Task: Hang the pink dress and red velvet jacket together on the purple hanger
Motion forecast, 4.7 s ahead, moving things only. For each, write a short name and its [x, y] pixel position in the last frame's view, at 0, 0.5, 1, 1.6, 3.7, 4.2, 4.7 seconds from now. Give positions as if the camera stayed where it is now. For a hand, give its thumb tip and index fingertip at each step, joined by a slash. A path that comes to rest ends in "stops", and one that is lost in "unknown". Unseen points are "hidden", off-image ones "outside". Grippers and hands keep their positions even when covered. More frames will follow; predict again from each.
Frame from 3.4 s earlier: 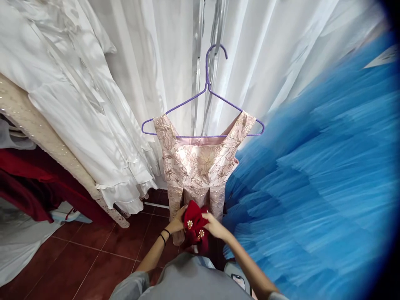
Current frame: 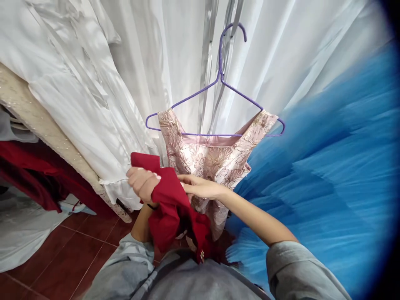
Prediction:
red velvet jacket: [175, 208] [161, 206] [111, 180] [132, 124] [180, 151] [181, 152] [203, 141]
right hand: [173, 181]/[164, 183] [153, 163]/[146, 174] [106, 122]/[95, 119] [145, 61]/[142, 60] unknown

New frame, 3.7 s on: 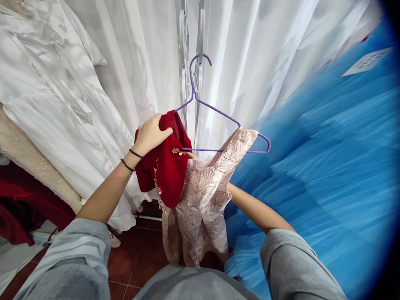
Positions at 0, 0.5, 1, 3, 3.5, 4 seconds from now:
red velvet jacket: [166, 163] [166, 163] [187, 152] [194, 157] [194, 158] [194, 161]
left hand: [170, 128]/[166, 124] [169, 127]/[167, 123] [166, 126]/[163, 123] [156, 126]/[154, 131] [176, 113]/[177, 112] [166, 127]/[166, 125]

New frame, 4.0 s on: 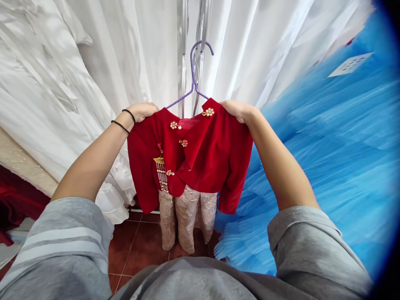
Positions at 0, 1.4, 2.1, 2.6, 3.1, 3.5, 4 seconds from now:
red velvet jacket: [191, 154] hidden hidden [185, 143] [192, 150] [189, 145] [184, 147]

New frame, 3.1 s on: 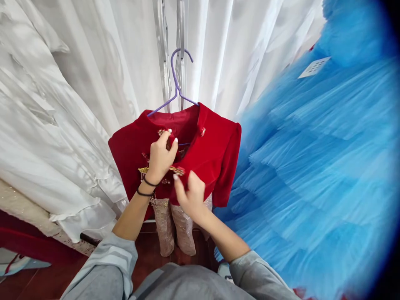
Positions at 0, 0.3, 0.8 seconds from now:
left hand: [175, 139]/[173, 140] [185, 157]/[180, 144] [163, 151]/[165, 151]
right hand: [177, 172]/[175, 172] [160, 187]/[160, 170] [213, 186]/[214, 188]

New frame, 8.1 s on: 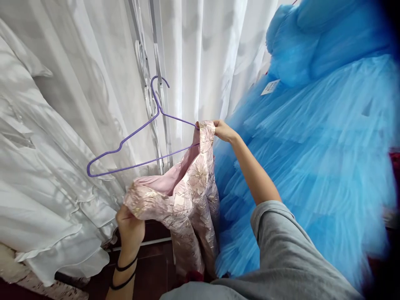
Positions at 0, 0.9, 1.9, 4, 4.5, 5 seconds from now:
red velvet jacket: [195, 277] [195, 277] [195, 277] [207, 225] [193, 223] outside
pink brocade dress: [184, 204] [127, 217] [163, 195] [141, 210] stops
left hand: [151, 201]/[142, 193] [68, 146]/[68, 143] [121, 136]/[123, 137] [203, 242]/[199, 222] [141, 226]/[142, 225] outside
right hand: [203, 133]/[204, 131] [195, 135]/[204, 140] [201, 132]/[203, 137] [206, 207]/[202, 199] [217, 185]/[208, 172] unknown

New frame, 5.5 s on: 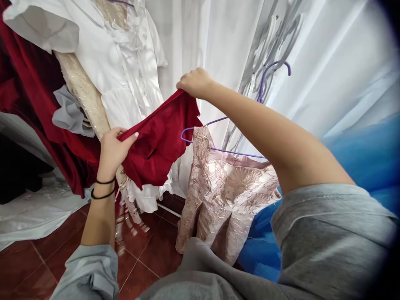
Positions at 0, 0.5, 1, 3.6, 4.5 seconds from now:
red velvet jacket: [159, 142] [210, 144] [205, 161] [228, 163] [252, 148]
left hand: [138, 131]/[132, 136] [251, 136]/[243, 132] [200, 132]/[198, 137] [224, 127]/[214, 131] [292, 148]/[282, 156]

